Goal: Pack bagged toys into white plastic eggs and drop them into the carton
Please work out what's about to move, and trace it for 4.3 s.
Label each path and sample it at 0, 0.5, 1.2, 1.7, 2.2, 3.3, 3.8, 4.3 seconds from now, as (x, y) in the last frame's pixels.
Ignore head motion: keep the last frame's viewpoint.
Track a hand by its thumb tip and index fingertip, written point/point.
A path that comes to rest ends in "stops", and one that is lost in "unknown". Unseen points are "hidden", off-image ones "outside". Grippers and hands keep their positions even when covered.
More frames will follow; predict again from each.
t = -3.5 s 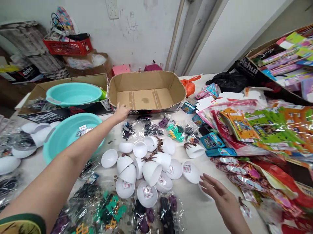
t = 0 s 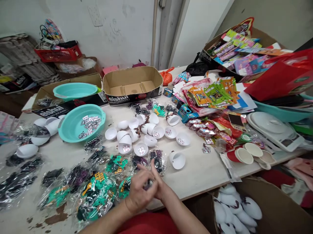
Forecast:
white egg top with brown claw: (178, 160) (178, 160) (179, 163) (194, 181) (190, 169) (180, 180) (199, 185) (245, 226)
bagged dark toy: (148, 184) (145, 153) (191, 199) (202, 188) hidden hidden hidden hidden
white egg bottom half: (141, 149) (145, 157) (184, 206) (202, 201) (211, 172) (200, 182) (211, 199) outside
left hand: (151, 177)/(152, 178) (146, 146)/(144, 149) (185, 162)/(180, 149) (198, 194)/(210, 181) (204, 170)/(192, 156) (198, 177)/(182, 164) (180, 177)/(173, 164) (155, 163)/(156, 162)
right hand: (151, 161)/(139, 165) (141, 162)/(145, 147) (184, 204)/(186, 188) (196, 193)/(193, 179) (213, 186)/(202, 159) (196, 179)/(185, 169) (218, 196)/(208, 192) (238, 209)/(248, 209)

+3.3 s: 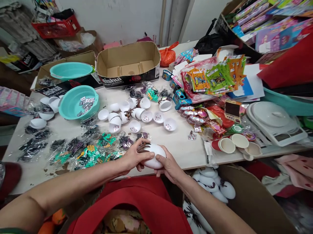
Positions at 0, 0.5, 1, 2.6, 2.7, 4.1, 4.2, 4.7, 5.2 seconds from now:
white egg top with brown claw: (149, 155) (173, 162) (203, 195) hidden hidden hidden hidden hidden hidden
white egg bottom half: (159, 157) (175, 172) (207, 200) hidden hidden hidden hidden hidden hidden
bagged black toy: (144, 137) (144, 137) (144, 143) (137, 139) (134, 137) (174, 134) (176, 135) (173, 142) (164, 148)
white egg bottom half: (134, 126) (134, 126) (134, 126) (134, 126) (134, 126) (170, 136) (172, 138) (170, 147) (161, 154)
white egg top with brown claw: (165, 105) (165, 105) (165, 105) (165, 105) (165, 105) (165, 102) (161, 102) (143, 136) (156, 143)
left hand: (154, 153)/(150, 143) (151, 153)/(150, 143) (138, 141)/(140, 141) (140, 138)/(139, 139) (135, 130)/(134, 132) (160, 101)/(163, 96) (154, 105)/(160, 97) (141, 144)/(148, 138) (157, 146)/(157, 134)
right hand: (155, 154)/(154, 147) (180, 171)/(176, 167) (199, 183)/(210, 185) unknown

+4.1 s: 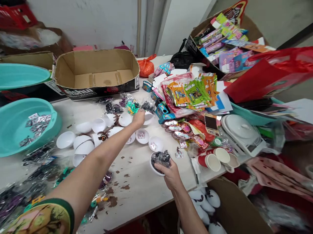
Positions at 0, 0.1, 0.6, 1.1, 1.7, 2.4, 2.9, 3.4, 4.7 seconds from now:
bagged black toy: (161, 159) (164, 161) (161, 170) (151, 185) hidden hidden hidden hidden hidden
white egg bottom half: (157, 167) (160, 168) (158, 179) (148, 194) (151, 196) (146, 189) (144, 185) (147, 183) (149, 198)
white egg top with brown claw: (147, 118) (144, 119) (124, 162) (142, 176) (141, 188) (131, 187) (129, 184) (131, 183) (133, 195)
left hand: (142, 117)/(145, 111) (135, 124)/(142, 114) (122, 177)/(130, 167) (143, 186)/(142, 164) (142, 207)/(145, 179) (136, 187)/(135, 173) (133, 180)/(133, 172) (136, 175)/(134, 172) (139, 184)/(135, 180)
right hand: (155, 164)/(158, 156) (157, 167)/(160, 158) (155, 175)/(157, 167) (142, 192)/(143, 178) (154, 190)/(142, 175) (135, 210)/(140, 172) (133, 197)/(139, 170) (136, 196)/(140, 165) (134, 230)/(147, 177)

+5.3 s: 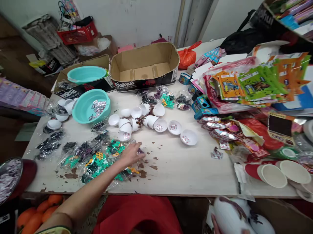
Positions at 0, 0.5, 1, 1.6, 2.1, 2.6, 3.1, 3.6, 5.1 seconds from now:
bagged purple toy: (138, 152) (142, 151) (163, 160) (173, 155) (191, 148) (193, 148) (183, 151) (184, 153) (173, 173)
white egg bottom half: (189, 137) (189, 137) (189, 137) (189, 137) (189, 137) (192, 154) (177, 156) (179, 158) (170, 176)
white egg top with brown claw: (158, 110) (158, 110) (158, 110) (158, 110) (158, 110) (158, 110) (158, 110) (161, 105) (162, 165)
left hand: (148, 157)/(145, 146) (140, 157)/(143, 150) (167, 153)/(163, 150) (172, 143)/(171, 144) (194, 144)/(192, 146) (197, 144)/(195, 146) (168, 116)/(165, 109) (154, 106)/(154, 101) (168, 168)/(167, 156)
right hand: (235, 212)/(225, 200) (201, 195)/(220, 188) (171, 147)/(166, 146) (183, 140)/(169, 142) unknown

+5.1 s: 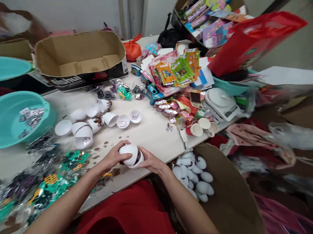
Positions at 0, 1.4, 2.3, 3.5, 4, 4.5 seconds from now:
white egg bottom half: (137, 161) (144, 159) (142, 157) (144, 155) (161, 177) (189, 193)
white egg top with brown claw: (129, 154) (133, 158) (131, 155) (134, 155) (153, 172) (185, 185)
bagged green and yellow toy: (95, 179) (95, 179) (95, 179) (95, 179) (95, 179) (101, 171)
left hand: (133, 154)/(132, 145) (135, 152)/(134, 150) (137, 152)/(136, 144) (135, 141)/(135, 145) (131, 175)/(126, 157) (98, 163)/(98, 166)
right hand: (138, 165)/(134, 148) (141, 163)/(141, 149) (139, 158)/(138, 148) (141, 157)/(142, 146) (163, 176)/(158, 175) (186, 185)/(175, 176)

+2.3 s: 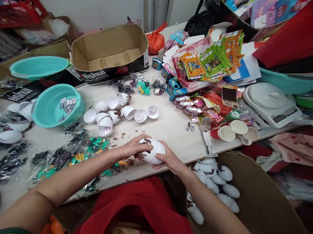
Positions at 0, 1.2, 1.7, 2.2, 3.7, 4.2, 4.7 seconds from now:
white egg bottom half: (158, 153) (161, 151) (177, 178) (209, 201) hidden hidden hidden
white egg top with brown claw: (147, 149) (149, 150) (167, 170) (204, 192) hidden hidden hidden
bagged green and yellow toy: (113, 168) (113, 168) (113, 168) (118, 159) (143, 152) (148, 146) (142, 150)
left hand: (153, 147)/(152, 139) (152, 135)/(152, 140) (146, 169)/(141, 150) (115, 151)/(115, 155) (148, 143)/(146, 143) (147, 145)/(144, 137) (142, 136)/(139, 134)
right hand: (156, 154)/(154, 144) (157, 153)/(158, 142) (178, 177)/(172, 174) (205, 192)/(192, 180) (157, 142)/(150, 138) (141, 158)/(151, 135) (135, 161)/(138, 145)

